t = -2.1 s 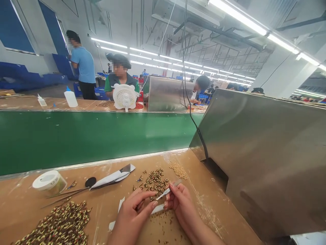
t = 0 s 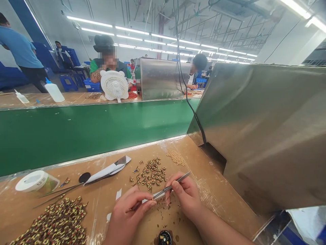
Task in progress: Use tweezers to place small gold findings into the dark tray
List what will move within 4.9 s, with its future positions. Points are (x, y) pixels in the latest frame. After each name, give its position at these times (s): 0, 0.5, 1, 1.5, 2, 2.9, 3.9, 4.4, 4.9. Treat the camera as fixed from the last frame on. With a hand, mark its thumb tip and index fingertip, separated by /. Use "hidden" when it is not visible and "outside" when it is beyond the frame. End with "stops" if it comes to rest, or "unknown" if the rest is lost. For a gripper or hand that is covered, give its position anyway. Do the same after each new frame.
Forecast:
metal tweezers: (172, 186) (178, 176) (190, 191) outside outside (196, 209) outside outside outside
left hand: (153, 198)/(152, 201) (143, 184)/(143, 169) (151, 193)/(153, 190) (145, 186)/(149, 177) (152, 190)/(154, 180) (149, 188)/(152, 183) (153, 192)/(155, 189) stops
right hand: (173, 182)/(168, 187) (176, 172)/(173, 180) (191, 183)/(190, 189) outside outside (199, 202)/(196, 212) outside outside outside

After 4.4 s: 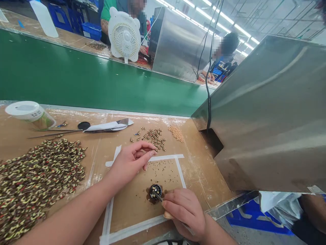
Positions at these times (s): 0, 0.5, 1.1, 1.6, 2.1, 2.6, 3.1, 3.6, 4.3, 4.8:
metal tweezers: (167, 206) (169, 206) (168, 204) (196, 166) (197, 165) (187, 133) (179, 136) (178, 140) (174, 141) (174, 143)
small gold finding: hidden hidden hidden hidden hidden hidden (143, 139) (149, 146) stops
left hand: (155, 152)/(155, 150) (155, 151)/(155, 150) (154, 151)/(154, 150) (151, 150)/(153, 146) (155, 153)/(158, 151) (148, 140)/(150, 142) (149, 137)/(144, 141) (152, 145)/(146, 145) stops
right hand: (168, 214)/(159, 205) (173, 221)/(164, 208) (177, 217)/(166, 207) (204, 162)/(197, 165) (203, 159)/(197, 164) (191, 129)/(182, 138) (183, 131)/(174, 138) (181, 135)/(173, 141) (175, 137)/(167, 143) (173, 139)/(166, 146)

